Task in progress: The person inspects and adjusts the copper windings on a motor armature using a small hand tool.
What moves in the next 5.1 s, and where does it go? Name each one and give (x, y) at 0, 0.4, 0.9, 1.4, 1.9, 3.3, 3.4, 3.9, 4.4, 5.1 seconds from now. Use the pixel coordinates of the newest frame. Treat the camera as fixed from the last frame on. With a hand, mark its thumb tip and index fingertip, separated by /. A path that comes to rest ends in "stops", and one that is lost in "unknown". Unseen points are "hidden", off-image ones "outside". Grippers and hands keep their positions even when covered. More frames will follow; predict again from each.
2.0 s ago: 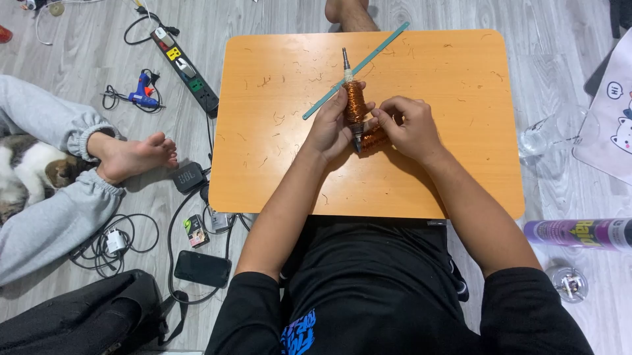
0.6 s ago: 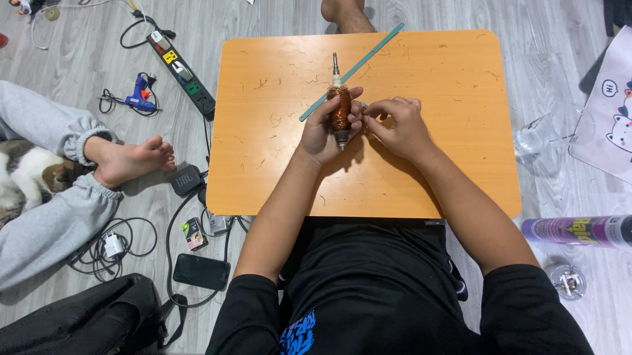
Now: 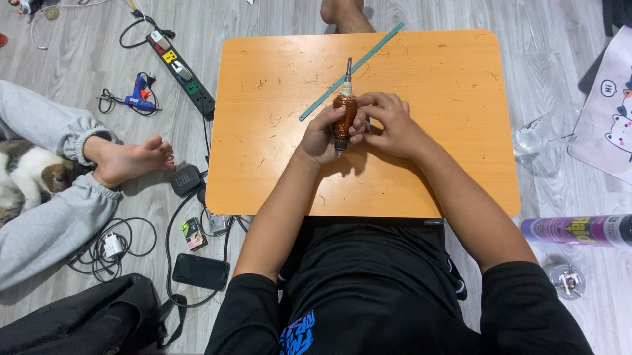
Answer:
copper-wound motor armature: (344, 112) (342, 112) (341, 110) (332, 103) (354, 107) (352, 93) (350, 92) (347, 90) (356, 97) (363, 109)
spool of copper wire: (375, 118) (386, 94) (391, 91) (395, 87) stops
left hand: (340, 108)/(368, 97) (339, 108)/(366, 97) (339, 105)/(364, 92) (342, 100)/(360, 83) (349, 101)/(359, 85) (342, 99)/(341, 90) (342, 99)/(337, 89) (344, 96)/(338, 88) (367, 103)/(355, 83) (360, 104)/(362, 91)
right hand: (361, 137)/(356, 119) (382, 102)/(395, 95) (392, 86)/(390, 81) (384, 104)/(377, 101) (378, 102)/(377, 102) (371, 114)/(380, 120) (370, 117)/(378, 121) (366, 124)/(361, 114) (362, 120)/(360, 113) (371, 105)/(378, 106)

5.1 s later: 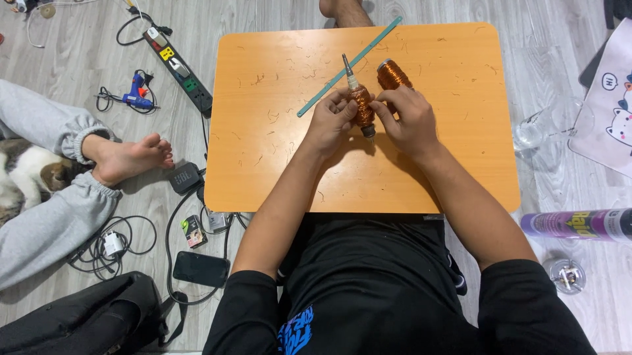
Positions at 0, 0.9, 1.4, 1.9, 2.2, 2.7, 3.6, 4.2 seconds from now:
copper-wound motor armature: (361, 106) (347, 89) (348, 84) (378, 122) (370, 110) (372, 113) (351, 88) (341, 84)
left hand: (359, 101)/(360, 87) (323, 82)/(345, 86) (357, 96)/(336, 87) (380, 127)/(377, 103) (363, 108)/(368, 91) (364, 110)/(369, 87) (340, 92)/(341, 83) (328, 87)/(331, 86)
right hand: (369, 102)/(377, 103) (366, 114)/(371, 116) (362, 117)/(355, 112) (380, 101)/(381, 100) (385, 90)/(386, 93) (383, 90)/(386, 94) (370, 122)/(367, 119) (366, 118)/(364, 110)

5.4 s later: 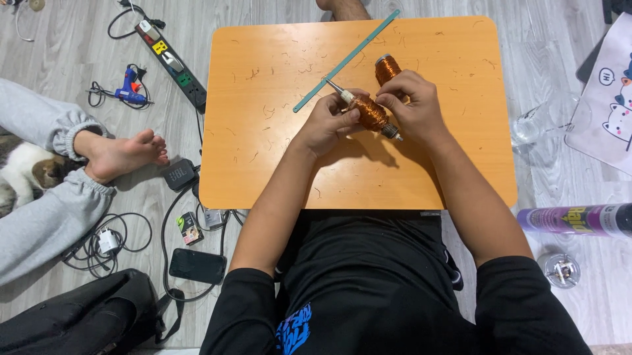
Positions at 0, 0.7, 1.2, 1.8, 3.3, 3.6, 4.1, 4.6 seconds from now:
copper-wound motor armature: (369, 112) (348, 84) (345, 81) (354, 91) (368, 114) (361, 100) (342, 83) (341, 84)
left hand: (359, 112)/(365, 95) (338, 87)/(335, 71) (341, 91)/(333, 71) (364, 102)/(346, 80) (361, 111)/(365, 97) (354, 100)/(351, 86) (352, 91)/(326, 84) (353, 89)/(328, 80)
right hand: (373, 94)/(378, 96) (372, 101)/(372, 101) (373, 103)/(372, 95) (367, 100)/(367, 101) (377, 95)/(376, 104) (376, 109)/(373, 103) (368, 106)/(362, 105) (371, 102)/(370, 93)

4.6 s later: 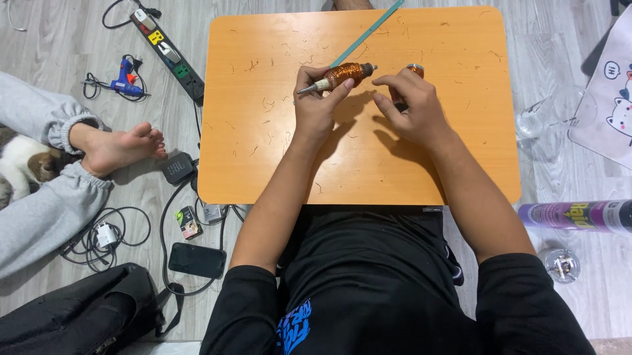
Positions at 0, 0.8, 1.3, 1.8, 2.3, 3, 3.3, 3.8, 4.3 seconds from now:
copper-wound motor armature: (344, 76) (298, 64) (295, 65) (291, 65) (317, 67) (356, 92) (333, 73) (352, 91) (321, 70)
left hand: (356, 81)/(330, 71) (307, 69)/(287, 71) (304, 68)/(283, 71) (300, 67)/(279, 72) (323, 73)/(303, 69) (347, 91)/(345, 80) (321, 73)/(328, 56) (347, 87)/(352, 76) (306, 68)/(319, 61)
right hand: (374, 95)/(374, 85) (397, 80)/(397, 78) (426, 60)/(418, 62) (496, 43)/(475, 40) (438, 56)/(421, 74) (405, 72)/(403, 94) (380, 90)/(378, 92) (422, 62)/(416, 61) (405, 70)/(400, 70)

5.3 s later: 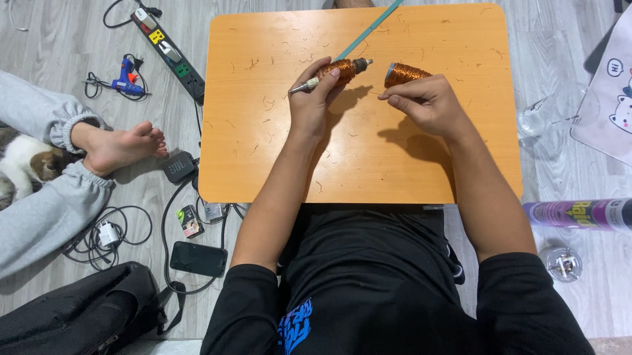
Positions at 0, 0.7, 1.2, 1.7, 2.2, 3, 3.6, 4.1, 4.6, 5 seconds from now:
copper-wound motor armature: (336, 73) (373, 116) (321, 62) (358, 90) (362, 89) (355, 84) (350, 89) stops
left hand: (336, 73)/(331, 59) (370, 116)/(372, 100) (309, 67)/(307, 50) (362, 97)/(354, 80) (355, 87)/(351, 71) (369, 95)/(367, 89) (356, 105)/(357, 103) (356, 120)/(356, 104) (370, 103)/(370, 102) (372, 102)/(371, 104)
right hand: (388, 101)/(384, 96) (388, 79)/(385, 74) (377, 101)/(373, 98) (388, 91)/(379, 87) (383, 98)/(376, 98) (382, 94)/(372, 91) (381, 91)/(376, 91) (377, 101)/(370, 99) (381, 103)/(374, 102) (382, 113)/(387, 94)

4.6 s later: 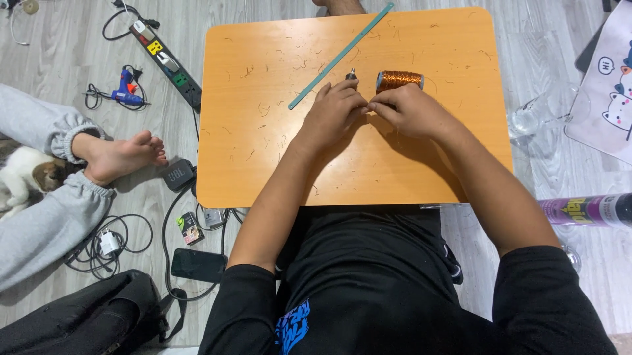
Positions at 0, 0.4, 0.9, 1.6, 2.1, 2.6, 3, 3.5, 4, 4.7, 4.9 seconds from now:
right hand: (377, 109)/(371, 108) (378, 119)/(382, 100) (396, 86)/(389, 104) (376, 111)/(391, 114) (377, 111)/(390, 115) (376, 105)/(391, 112) (378, 109)/(391, 115) (380, 109)/(393, 115) (380, 110)/(383, 106) (375, 108)/(372, 104) (373, 108)/(370, 104)

